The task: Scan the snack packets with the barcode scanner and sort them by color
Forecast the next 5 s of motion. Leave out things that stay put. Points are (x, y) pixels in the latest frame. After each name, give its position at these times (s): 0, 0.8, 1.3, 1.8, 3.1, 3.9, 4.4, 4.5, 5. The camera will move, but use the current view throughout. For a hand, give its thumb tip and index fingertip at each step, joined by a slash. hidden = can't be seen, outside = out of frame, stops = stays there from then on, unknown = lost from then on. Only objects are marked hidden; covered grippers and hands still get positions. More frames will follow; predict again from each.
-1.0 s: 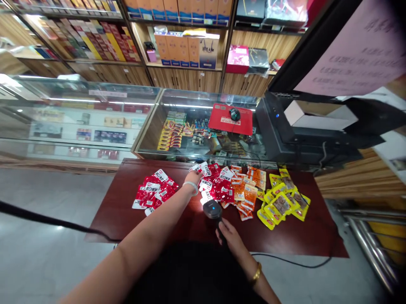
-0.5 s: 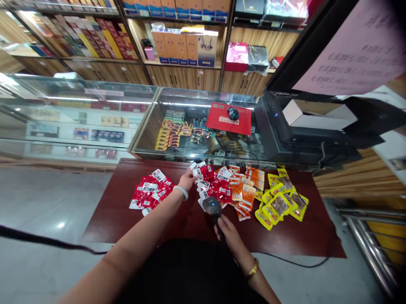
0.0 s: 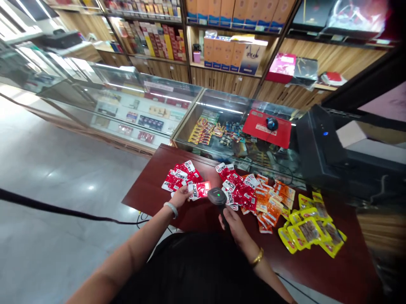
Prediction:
black handheld barcode scanner: (218, 198) (232, 208) (234, 205) (213, 196) (235, 210) (211, 206) (235, 212) (240, 214) (239, 209)
red and white snack packet: (229, 187) (227, 185) (221, 191) (197, 196) (197, 193) stops
red and white snack packet: hidden hidden hidden hidden (218, 198) (177, 187) hidden hidden hidden
left hand: (195, 192)/(191, 193) (226, 185)/(221, 182) (223, 192)/(220, 189) (199, 197)/(195, 193) (220, 205)/(217, 205) (182, 191)/(177, 190) (223, 200)/(217, 195) (232, 200)/(223, 194) (220, 195)/(217, 195)
right hand: (224, 209)/(220, 211) (238, 221)/(232, 217) (240, 217)/(234, 215) (219, 206)/(217, 208) (240, 222)/(234, 221) (216, 218)/(213, 216) (240, 225)/(235, 221) (245, 227)/(239, 223) (245, 222)/(238, 221)

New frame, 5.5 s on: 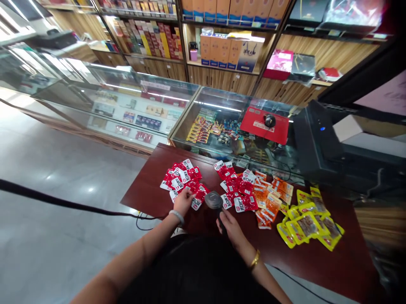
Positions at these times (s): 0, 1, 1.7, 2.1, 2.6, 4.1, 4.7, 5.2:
black handheld barcode scanner: (214, 202) (237, 210) (211, 204) (228, 205) (241, 210) (223, 202) (239, 205) (226, 199)
red and white snack packet: (209, 199) (185, 199) hidden hidden hidden hidden hidden hidden
red and white snack packet: (227, 199) (226, 202) (178, 183) hidden hidden hidden hidden hidden
red and white snack packet: (221, 168) (221, 168) (221, 168) (221, 168) (221, 168) (221, 168) (217, 168) (215, 188)
right hand: (221, 213)/(216, 212) (243, 223)/(237, 220) (217, 214)/(214, 211) (234, 217)/(228, 216) (248, 222)/(241, 219) (229, 213)/(224, 211) (245, 216)/(238, 215) (232, 208)/(227, 209)

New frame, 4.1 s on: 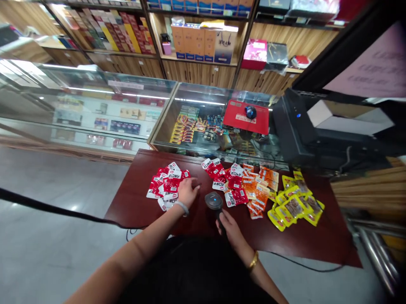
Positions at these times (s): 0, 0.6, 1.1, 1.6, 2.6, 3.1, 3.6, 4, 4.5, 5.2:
black handheld barcode scanner: (214, 203) (230, 202) (217, 199) (209, 200) (231, 203) (210, 197) (169, 201) (191, 198) (234, 208) (196, 207)
red and white snack packet: (209, 166) (206, 167) (205, 188) (162, 182) (142, 186) stops
red and white snack packet: (217, 165) (217, 165) (217, 165) (217, 165) (211, 171) (197, 191) (156, 198) (146, 206) stops
red and white snack packet: hidden hidden hidden hidden hidden (219, 183) (219, 183) (219, 183) (226, 178) (187, 187)
left hand: (196, 185)/(194, 179) (209, 180)/(207, 167) (199, 194)/(197, 187) (167, 185)/(161, 180) (217, 176)/(210, 169) (196, 194)/(192, 192) (159, 195)/(154, 201) (167, 191)/(161, 183) (221, 188)/(223, 175) (183, 192)/(181, 190)
right hand: (220, 214)/(216, 212) (236, 213)/(230, 212) (223, 207)/(219, 209) (215, 209)/(212, 211) (237, 215)/(231, 213) (217, 207)/(213, 206) (176, 209)/(176, 210) (197, 207)/(195, 205) (240, 220)/(234, 218) (204, 216)/(200, 212)

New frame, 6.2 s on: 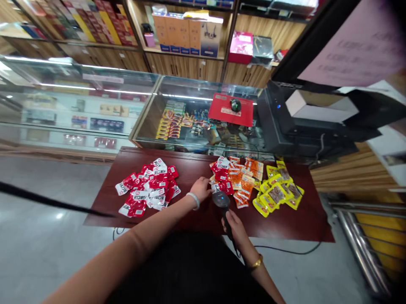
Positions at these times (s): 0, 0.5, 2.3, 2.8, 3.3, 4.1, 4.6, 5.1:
black handheld barcode scanner: (221, 201) (230, 201) (230, 197) (228, 193) (231, 194) (190, 199) (194, 193) (229, 193)
red and white snack packet: (219, 187) (216, 189) (132, 210) (132, 210) (132, 210) (132, 210) hidden hidden
red and white snack packet: hidden (223, 175) hidden (222, 175) (207, 177) (182, 181) (148, 172) (168, 158)
right hand: (226, 212)/(223, 212) (235, 212)/(231, 216) (235, 208)/(230, 210) (233, 204)/(229, 207) (236, 205)/(233, 211) (198, 208)/(194, 207) (201, 203)/(198, 203) (235, 204)/(229, 203)

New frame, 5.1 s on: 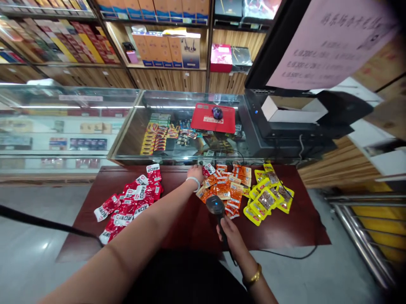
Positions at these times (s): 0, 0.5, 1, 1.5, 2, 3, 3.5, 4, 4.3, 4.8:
black handheld barcode scanner: (216, 207) (209, 207) (175, 214) (188, 209) (220, 207) (186, 201) (198, 206) (210, 200) (202, 200) (188, 202)
red and white snack packet: (207, 171) (198, 184) (172, 187) (145, 183) hidden hidden hidden hidden hidden hidden
orange snack packet: hidden (209, 179) (209, 179) (209, 179) (210, 177) (188, 175) (174, 174) stops
orange snack packet: hidden hidden hidden hidden hidden (206, 180) (206, 180) (204, 182) (191, 188) (173, 180)
left hand: (208, 177)/(203, 170) (196, 186)/(192, 185) (165, 193)/(159, 194) (149, 183)/(142, 179) (212, 184)/(208, 176) unknown
right hand: (222, 219)/(218, 217) (214, 218)/(212, 216) (180, 224)/(181, 220) (193, 221)/(192, 218) (225, 218)/(221, 219) (192, 210)/(193, 214) (203, 215)/(202, 215) (216, 208)/(213, 208) (208, 208)/(207, 209) (195, 210)/(193, 210)

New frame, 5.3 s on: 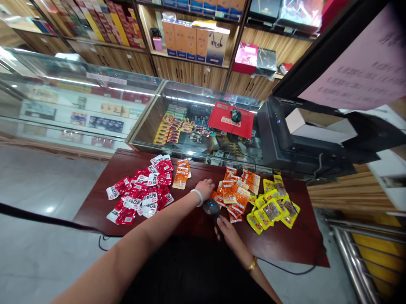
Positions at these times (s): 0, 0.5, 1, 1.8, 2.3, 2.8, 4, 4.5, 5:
black handheld barcode scanner: (212, 209) (201, 209) (189, 205) (212, 205) (213, 206) (195, 202) (214, 211) (195, 207) (216, 210)
orange snack packet: (216, 195) (192, 194) (180, 188) (184, 184) stops
orange snack packet: hidden (210, 183) (210, 183) (213, 182) (207, 182) (188, 195) (178, 196) hidden hidden
orange snack packet: hidden (218, 190) (218, 190) (218, 190) (218, 190) (218, 190) (204, 198) (182, 198) (170, 201)
left hand: (210, 193)/(213, 190) (187, 193)/(186, 194) (178, 189)/(177, 190) (206, 184)/(207, 179) (206, 188)/(202, 181) (188, 204)/(184, 197) (201, 204)/(198, 195) (183, 208)/(178, 201) (196, 199)/(195, 190)
right hand: (217, 218)/(214, 217) (208, 219)/(205, 215) (197, 212)/(193, 211) (219, 213)/(213, 212) (220, 216)/(215, 214) (204, 210)/(199, 210) (221, 221)/(216, 221) (204, 216)/(199, 214) (224, 222)/(218, 222)

